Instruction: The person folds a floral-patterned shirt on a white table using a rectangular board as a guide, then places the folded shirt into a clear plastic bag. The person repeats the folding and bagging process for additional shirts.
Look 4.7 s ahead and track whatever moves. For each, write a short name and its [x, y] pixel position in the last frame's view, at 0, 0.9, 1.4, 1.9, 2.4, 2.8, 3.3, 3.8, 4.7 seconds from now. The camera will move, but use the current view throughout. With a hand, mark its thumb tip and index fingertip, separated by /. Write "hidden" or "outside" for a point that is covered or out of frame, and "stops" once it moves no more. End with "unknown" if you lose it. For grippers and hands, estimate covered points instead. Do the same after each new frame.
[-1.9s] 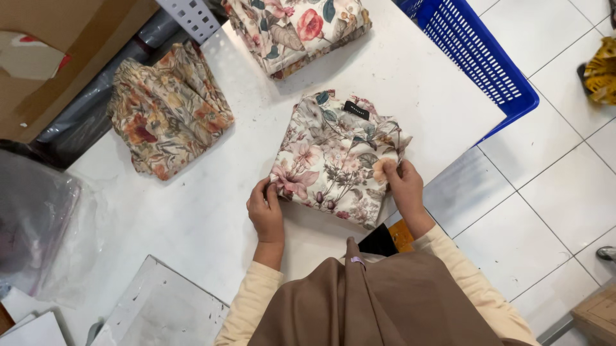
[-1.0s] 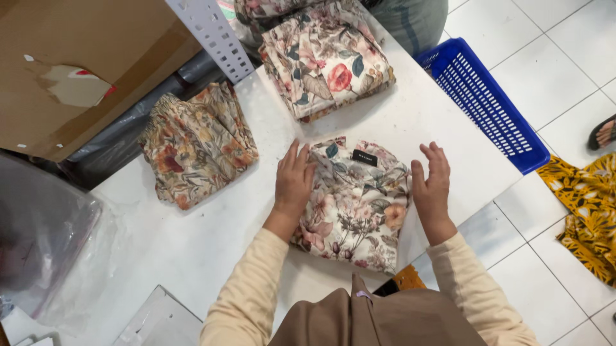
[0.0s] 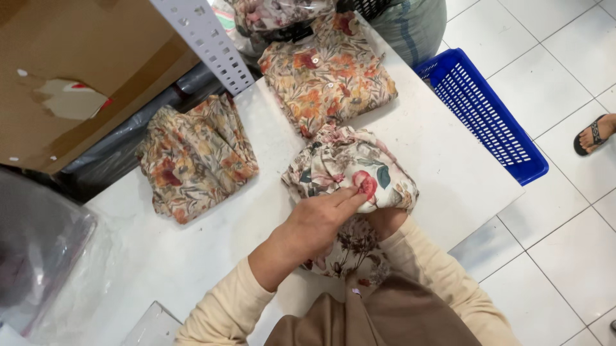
white and pink floral pants: [351, 173] [258, 272] [243, 295] [245, 291] [227, 288] [214, 282] [216, 280] [230, 277] [238, 270]
left hand: [337, 209]/[362, 190] [235, 332]/[206, 314] [232, 316]/[215, 307] [222, 259]/[216, 251] [205, 270]/[198, 263] [199, 277]/[193, 270] [193, 279]/[188, 265] [205, 266]/[206, 251] [201, 301]/[180, 296]
right hand: [359, 143]/[337, 145] [299, 241]/[274, 251] [360, 257]/[352, 236] [272, 243]/[262, 230] [238, 237]/[237, 232] [236, 242]/[231, 235] [238, 242]/[239, 234] [236, 234]/[240, 225] [236, 225]/[233, 216]

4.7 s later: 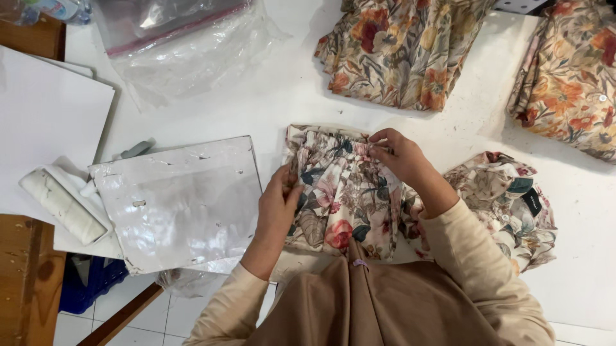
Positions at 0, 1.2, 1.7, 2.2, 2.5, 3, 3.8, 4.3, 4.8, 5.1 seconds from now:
white and pink floral shirt: [496, 207] [496, 207] [458, 226] [434, 214] [447, 220] [549, 235] [346, 178] [348, 162] [357, 162] [354, 176]
left hand: [295, 187]/[279, 164] [388, 190]/[382, 157] [507, 175]/[513, 157] [479, 171]/[471, 129] [489, 174]/[486, 150] [485, 236]/[497, 216] [296, 135]/[291, 129] [285, 215]/[269, 193] [318, 169]/[309, 146] [335, 149]/[324, 117]
right hand: [371, 153]/[373, 141] [582, 268]/[606, 267] [541, 261]/[568, 266] [529, 249]/[533, 251] [537, 250]/[543, 247] outside [405, 141]/[413, 127] [332, 141]/[338, 106] [416, 126]/[430, 106] [407, 131]/[415, 124]

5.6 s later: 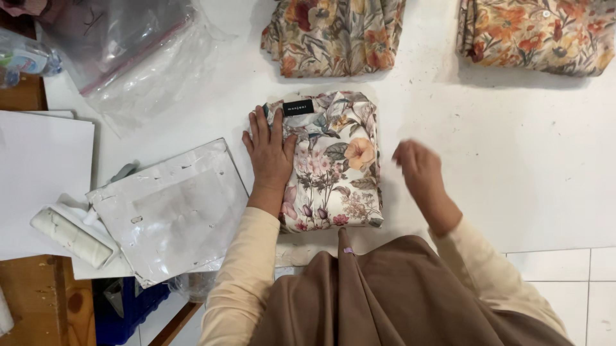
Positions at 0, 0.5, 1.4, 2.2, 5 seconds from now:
white and pink floral shirt: [325, 161] [317, 169] [312, 179] [295, 255] [295, 255]
left hand: [295, 133]/[278, 109] [294, 133]/[275, 109] [319, 196]/[312, 166] [169, 116]/[155, 102] [343, 205]/[355, 205]
right hand: [394, 144]/[392, 154] [326, 177]/[332, 139] [343, 114]/[351, 82] [403, 237]/[424, 217] [369, 221]/[388, 202]

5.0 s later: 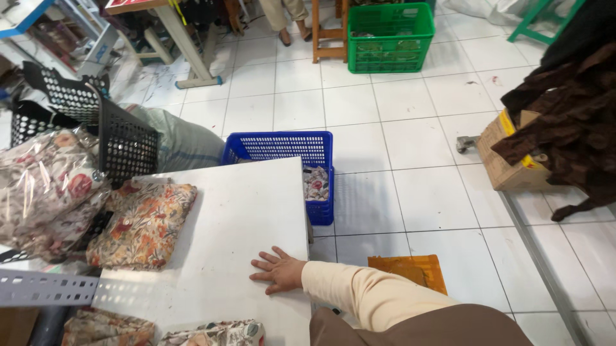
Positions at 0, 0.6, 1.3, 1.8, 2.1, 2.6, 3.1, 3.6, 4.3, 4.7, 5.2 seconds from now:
white and pink floral shirt: [214, 335] [214, 335] [214, 335] [214, 335] [214, 335] outside outside outside outside outside outside
clear plastic bag: hidden [232, 274] [247, 240] [231, 254] [231, 254] [231, 254] [231, 254] [231, 254] [231, 254] [231, 254] [236, 259]
left hand: [192, 323]/[188, 312] [290, 284]/[290, 276] [279, 289]/[277, 292] outside outside outside outside outside outside outside outside
right hand: [266, 294]/[254, 278] [273, 232]/[272, 242] [276, 232]/[286, 234] [261, 218]/[254, 202] [241, 311]/[221, 304] [161, 345]/[159, 320] [175, 343]/[183, 321] [171, 345]/[172, 333] outside outside [263, 314]/[240, 305]

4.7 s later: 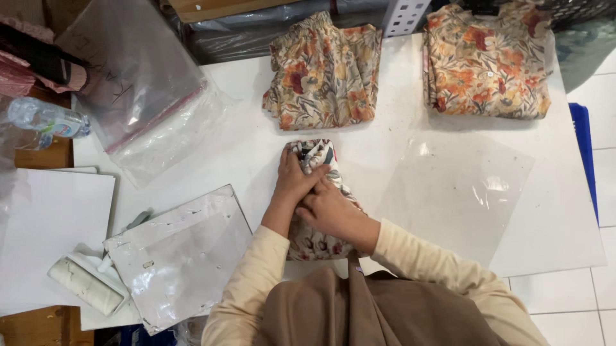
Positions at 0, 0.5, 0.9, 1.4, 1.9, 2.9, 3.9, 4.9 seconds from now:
white and pink floral shirt: [322, 202] [306, 204] [382, 237] [418, 273] [420, 292] [412, 274] [427, 280] [433, 269]
clear plastic bag: [457, 202] [457, 207] [484, 206] [488, 203] [482, 202] [507, 218] [535, 237] [529, 210]
left hand: [328, 168]/[297, 151] [322, 169]/[307, 152] [399, 228]/[395, 211] [433, 269]/[431, 255] [451, 312]/[461, 299] [471, 257]/[473, 241] [479, 263]/[473, 247] [488, 256]/[486, 235]
right hand: [302, 214]/[304, 201] [399, 250]/[408, 222] [437, 228]/[443, 229] [458, 241]/[458, 238] [466, 226]/[468, 222] [490, 274]/[493, 257] [535, 260]/[538, 253] [503, 266]/[514, 253]

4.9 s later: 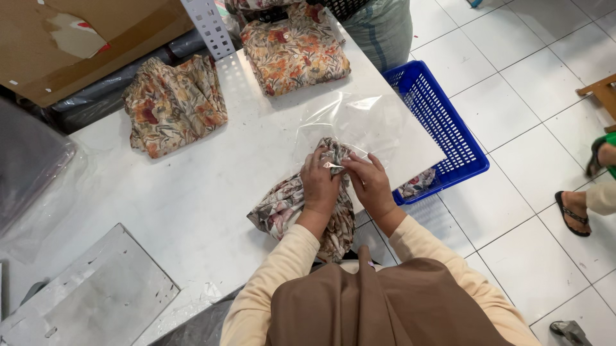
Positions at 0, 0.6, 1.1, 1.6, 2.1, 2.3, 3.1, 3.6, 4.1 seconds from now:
white and pink floral shirt: [308, 204] [306, 203] [301, 204] [296, 203] [290, 209] [288, 211] [286, 197] [289, 194] [292, 193]
clear plastic bag: [351, 130] [373, 140] [288, 118] [267, 131] [303, 110] [289, 107] [298, 121] [304, 122] [311, 120]
left hand: [342, 174]/[332, 160] [336, 166]/[324, 153] [315, 168]/[298, 154] [309, 166]/[298, 155] [308, 173]/[291, 171] [305, 171]/[290, 169] [306, 158]/[294, 146] [308, 158]/[298, 146] [321, 163]/[305, 137]
right hand: [347, 173]/[345, 158] [326, 173]/[324, 155] [313, 183]/[309, 148] [302, 153]/[299, 145] [309, 142]/[313, 137] [308, 155]/[305, 139] [305, 162]/[300, 150] [313, 158]/[308, 155] [320, 163]/[319, 159]

